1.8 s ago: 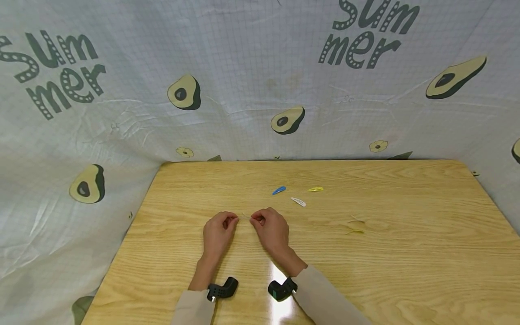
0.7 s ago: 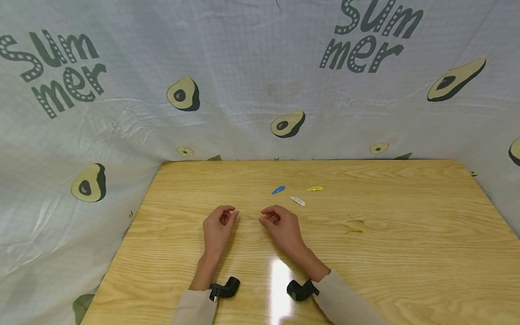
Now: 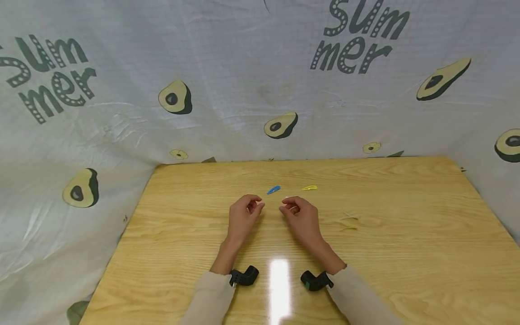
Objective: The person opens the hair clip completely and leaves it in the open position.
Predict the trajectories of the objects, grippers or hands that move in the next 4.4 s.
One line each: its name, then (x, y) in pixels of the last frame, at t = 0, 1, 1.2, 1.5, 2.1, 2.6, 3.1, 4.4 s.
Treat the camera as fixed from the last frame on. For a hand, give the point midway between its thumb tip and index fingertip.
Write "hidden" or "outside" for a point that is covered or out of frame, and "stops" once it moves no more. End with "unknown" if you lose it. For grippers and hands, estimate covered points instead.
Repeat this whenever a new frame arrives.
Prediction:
white hair clip: hidden (294, 202) (294, 203) (293, 205) (292, 209) (295, 217) (294, 230) (292, 229)
left hand: (260, 202) (284, 202) (285, 202) (286, 203) (285, 206) (287, 217) (284, 228) (281, 230)
right hand: (278, 205) (292, 202) (292, 204) (292, 206) (291, 208) (293, 216) (291, 229) (292, 229)

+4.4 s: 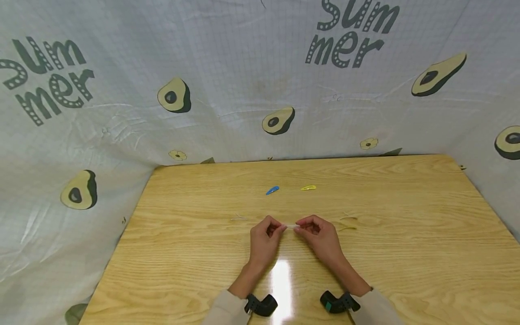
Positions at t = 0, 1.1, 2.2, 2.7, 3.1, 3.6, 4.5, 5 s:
white hair clip: (292, 227) (291, 229) (291, 229) (291, 227) (291, 227) (287, 225) (257, 228) (246, 231)
left hand: (281, 227) (281, 230) (281, 231) (281, 231) (283, 229) (278, 225) (248, 229) (236, 232)
right hand: (292, 226) (292, 228) (293, 227) (293, 226) (294, 226) (288, 224) (259, 228) (249, 230)

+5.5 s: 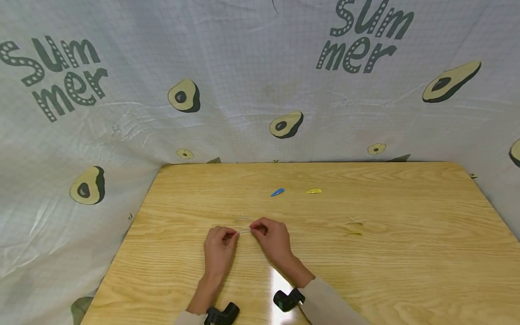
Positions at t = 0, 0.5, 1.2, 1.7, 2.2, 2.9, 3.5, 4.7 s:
left hand: (235, 234) (233, 234) (233, 232) (234, 226) (252, 211) (273, 200) (271, 194) (274, 201)
right hand: (247, 228) (245, 228) (247, 228) (259, 216) (274, 200) (281, 191) (277, 189) (280, 200)

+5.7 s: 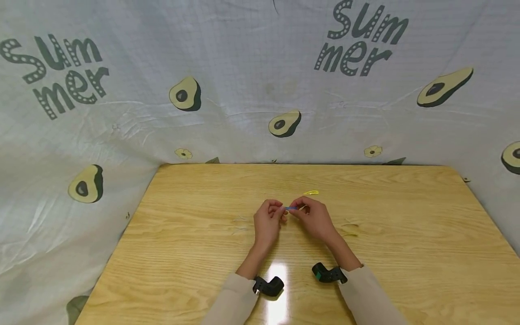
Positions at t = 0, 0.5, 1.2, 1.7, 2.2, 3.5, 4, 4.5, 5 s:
blue hair clip: (288, 209) (295, 221) (295, 230) stops
left hand: (280, 206) (284, 219) (284, 230) (284, 232) stops
right hand: (287, 209) (292, 222) (292, 230) stops

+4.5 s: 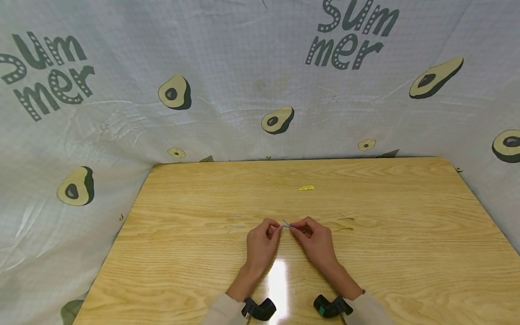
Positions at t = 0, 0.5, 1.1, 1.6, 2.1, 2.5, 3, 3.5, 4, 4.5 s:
left hand: (278, 228) (278, 232) (277, 233) (278, 233) (277, 233) (278, 223) (281, 202) (288, 193) (291, 190) (293, 190)
right hand: (288, 227) (289, 230) (289, 230) (289, 230) (288, 231) (293, 221) (304, 198) (306, 189) stops

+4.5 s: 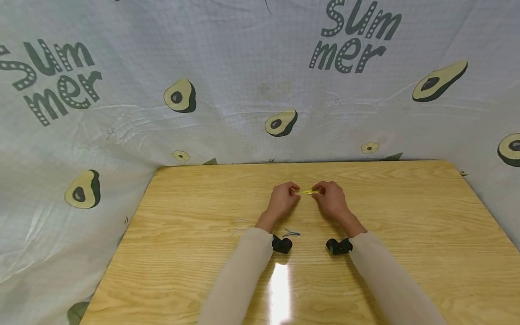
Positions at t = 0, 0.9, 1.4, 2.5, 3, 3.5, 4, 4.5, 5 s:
yellow hair clip: (310, 192) (305, 191) (300, 200) (293, 210) stops
left hand: (296, 193) (295, 191) (290, 198) (285, 210) (284, 212) stops
right hand: (310, 192) (304, 193) (300, 200) (294, 211) stops

